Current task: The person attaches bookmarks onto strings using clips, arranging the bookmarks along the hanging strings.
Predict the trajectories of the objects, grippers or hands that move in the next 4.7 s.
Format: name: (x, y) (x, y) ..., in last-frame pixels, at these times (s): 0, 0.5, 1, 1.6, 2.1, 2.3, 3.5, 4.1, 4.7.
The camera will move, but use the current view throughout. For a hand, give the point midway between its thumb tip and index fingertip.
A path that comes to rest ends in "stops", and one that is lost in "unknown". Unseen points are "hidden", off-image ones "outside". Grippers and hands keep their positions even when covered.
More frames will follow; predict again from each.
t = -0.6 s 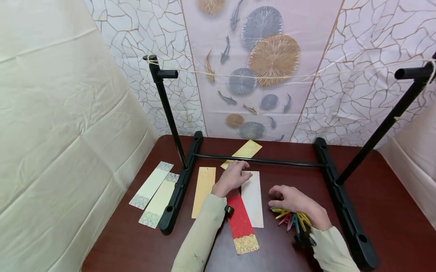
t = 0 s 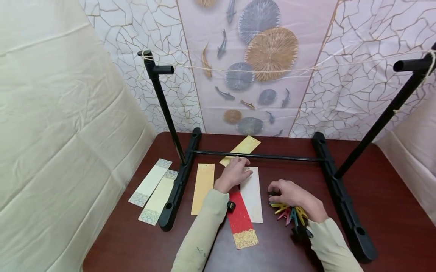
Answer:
white bookmark: (251, 195) (251, 195) (256, 194) (256, 195) (257, 191) (258, 190) (274, 178) (273, 172) (274, 151)
blue clothespin: (277, 199) (277, 199) (276, 195) (275, 192) (276, 190) (277, 185) (296, 171) (306, 154) (323, 134)
left hand: (254, 167) (252, 172) (249, 173) (249, 169) (251, 159) (251, 157) (269, 149) (279, 143) (282, 121)
right hand: (272, 196) (275, 198) (275, 198) (275, 195) (275, 193) (276, 187) (294, 165) (306, 158) (320, 127)

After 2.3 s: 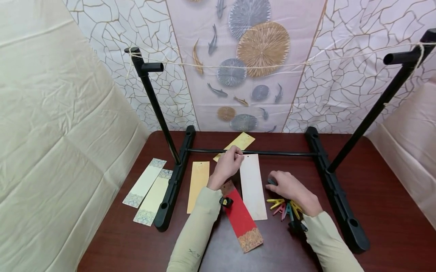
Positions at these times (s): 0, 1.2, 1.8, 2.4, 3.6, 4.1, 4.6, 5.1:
white bookmark: (253, 187) (267, 174) (267, 169) (267, 147) (300, 126) (318, 120) (340, 120) (340, 113)
blue clothespin: (272, 181) (290, 167) (298, 149) (315, 129) (363, 56) (373, 35) (382, 33) (373, 45)
left hand: (246, 154) (263, 146) (272, 140) (275, 117) (306, 89) (321, 83) (343, 78) (343, 75)
right hand: (271, 183) (288, 161) (299, 154) (312, 122) (364, 48) (371, 26) (387, 17) (376, 31)

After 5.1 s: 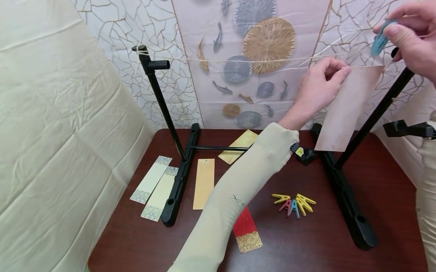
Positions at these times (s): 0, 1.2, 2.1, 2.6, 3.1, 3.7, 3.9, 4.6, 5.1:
white bookmark: (347, 108) (352, 106) (357, 101) (350, 98) stops
blue clothespin: (382, 39) (377, 54) (373, 53) stops
left hand: (351, 70) (356, 68) (355, 66) (332, 81) (304, 93) (275, 112) (269, 116) (249, 134) (240, 147)
right hand: (385, 24) (379, 41) (379, 36) unknown

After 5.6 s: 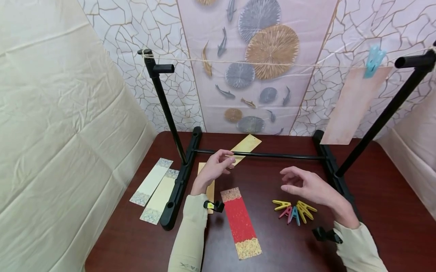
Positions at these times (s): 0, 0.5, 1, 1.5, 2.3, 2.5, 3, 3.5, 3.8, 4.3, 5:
red bookmark with gold ends: (240, 222) (240, 222) (240, 222) (240, 222) (240, 222) (240, 222) (240, 222) (247, 221) (247, 219) (257, 221) (266, 209)
yellow clothespin: (282, 205) (282, 205) (282, 205) (282, 205) (281, 203) (281, 203) (280, 200) (282, 190) (279, 188) (281, 183) (287, 176)
left hand: (238, 157) (238, 168) (242, 179) (238, 189) (236, 195) (235, 195) (236, 192) (239, 191) (241, 191) (254, 187) (266, 175)
right hand: (284, 181) (284, 189) (276, 196) (278, 201) (279, 205) (279, 205) (280, 203) (282, 190) (283, 188) (285, 185) (291, 179)

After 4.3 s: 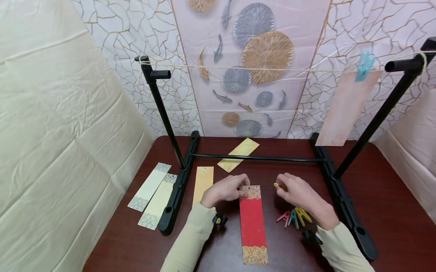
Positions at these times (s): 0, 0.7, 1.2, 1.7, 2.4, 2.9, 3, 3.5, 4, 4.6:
red bookmark with gold ends: (253, 224) (260, 211) (267, 193) (269, 173) (274, 144) (283, 130) (289, 128) (298, 118) (305, 113) (312, 111)
yellow clothespin: (277, 185) (282, 178) (291, 170) (303, 156) (319, 128) (326, 111) (326, 107) (328, 81) (337, 57) (334, 59)
left hand: (252, 190) (263, 178) (269, 172) (272, 154) (274, 122) (287, 104) (289, 102) (302, 89) (308, 82) (317, 79)
right hand: (282, 188) (288, 181) (295, 173) (307, 160) (322, 135) (328, 109) (328, 104) (333, 81) (345, 53) (343, 54)

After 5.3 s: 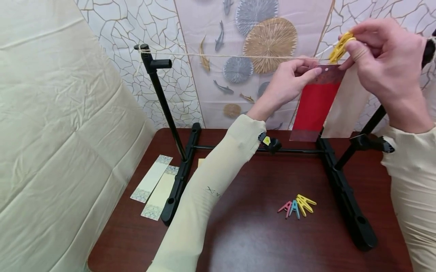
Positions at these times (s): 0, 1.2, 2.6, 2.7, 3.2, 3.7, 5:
yellow clothespin: (342, 48) (330, 61) stops
left hand: (323, 70) (324, 72) (287, 84) (283, 87) (267, 101) (257, 117) (235, 153)
right hand: (348, 38) (334, 51) (344, 93) (343, 99) (318, 132) (306, 157) (287, 200)

